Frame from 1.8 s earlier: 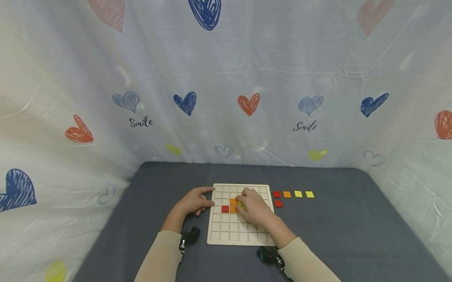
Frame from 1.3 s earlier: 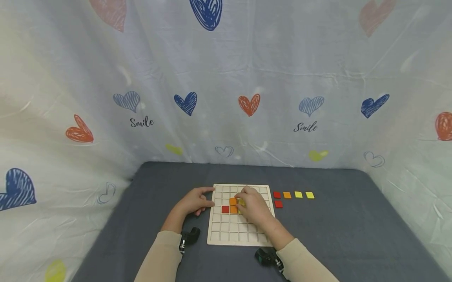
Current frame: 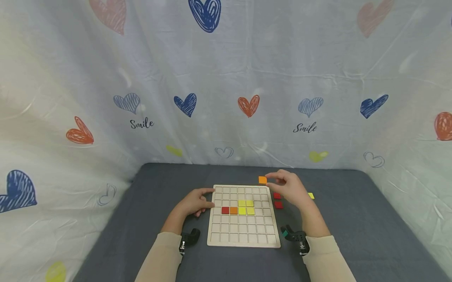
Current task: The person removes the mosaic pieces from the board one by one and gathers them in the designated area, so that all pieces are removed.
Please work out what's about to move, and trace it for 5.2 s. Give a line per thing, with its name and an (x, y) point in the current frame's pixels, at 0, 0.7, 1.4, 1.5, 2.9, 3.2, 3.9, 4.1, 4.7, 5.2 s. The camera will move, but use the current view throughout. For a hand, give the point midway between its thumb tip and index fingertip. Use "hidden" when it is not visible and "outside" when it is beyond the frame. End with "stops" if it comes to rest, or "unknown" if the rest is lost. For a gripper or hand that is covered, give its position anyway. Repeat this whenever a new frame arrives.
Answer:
orange square tile: (263, 180) (287, 184) (290, 204) (290, 204) hidden (290, 204) stops
yellow square tile: (242, 203) (242, 203) (242, 203) (242, 203) (242, 203) (242, 203) (241, 202) (240, 201) (253, 185) (272, 180)
right hand: (264, 182) (289, 186) (292, 205) (292, 206) (254, 193) (243, 201) (240, 203) (240, 202) (255, 187) (274, 182)

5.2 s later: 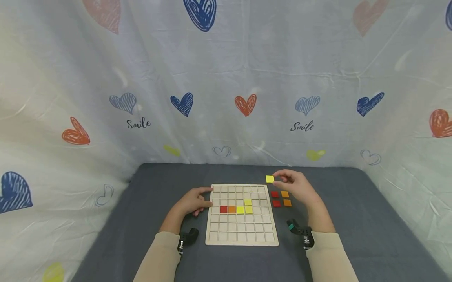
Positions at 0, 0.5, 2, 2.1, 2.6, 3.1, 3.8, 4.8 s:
yellow square tile: (270, 179) (292, 186) (299, 202) stops
right hand: (272, 181) (294, 187) (300, 186) (298, 183) (280, 182) (258, 189) (248, 201) (247, 202)

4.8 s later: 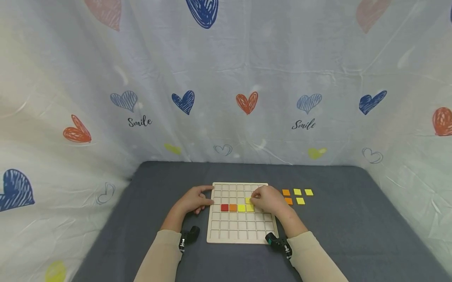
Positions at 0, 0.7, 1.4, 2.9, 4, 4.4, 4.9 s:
yellow square tile: (249, 201) (249, 198) (268, 179) (313, 195) (313, 201) stops
right hand: (248, 201) (249, 198) (269, 181) (315, 194) (311, 188) (298, 179) (277, 179)

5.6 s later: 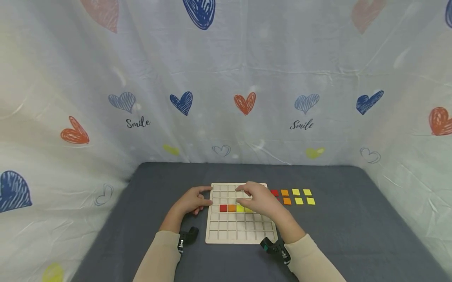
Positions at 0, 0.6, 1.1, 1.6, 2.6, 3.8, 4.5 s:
red square tile: (223, 208) (223, 208) (223, 207) (223, 200) (257, 178) (279, 205) (280, 211)
right hand: (234, 197) (223, 210) (224, 208) (224, 201) (259, 180) (281, 207) (282, 208)

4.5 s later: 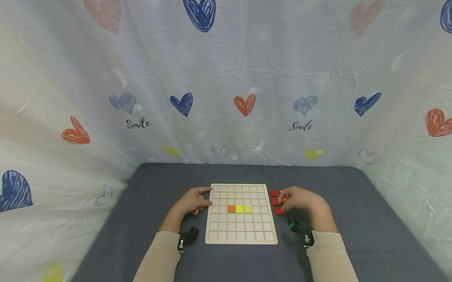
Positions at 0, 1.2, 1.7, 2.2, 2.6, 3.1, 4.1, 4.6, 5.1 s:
orange square tile: (231, 208) (231, 208) (231, 208) (231, 209) (231, 208) (231, 208) (242, 188) (261, 180) (279, 184)
right hand: (281, 208) (240, 196) (232, 210) (232, 210) (230, 211) (231, 210) (242, 190) (262, 182) (280, 186)

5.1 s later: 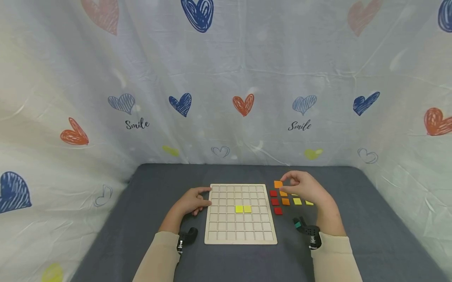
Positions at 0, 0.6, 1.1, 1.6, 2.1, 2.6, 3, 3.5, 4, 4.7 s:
orange square tile: (278, 184) (288, 202) (288, 209) stops
yellow square tile: (239, 208) (239, 208) (239, 208) (239, 208) (239, 208) (239, 208) (239, 208) (238, 208) (245, 201) (277, 191)
right hand: (279, 186) (289, 203) (291, 210) (280, 197) (256, 197) (240, 208) (240, 210) (241, 210) (245, 203) (279, 192)

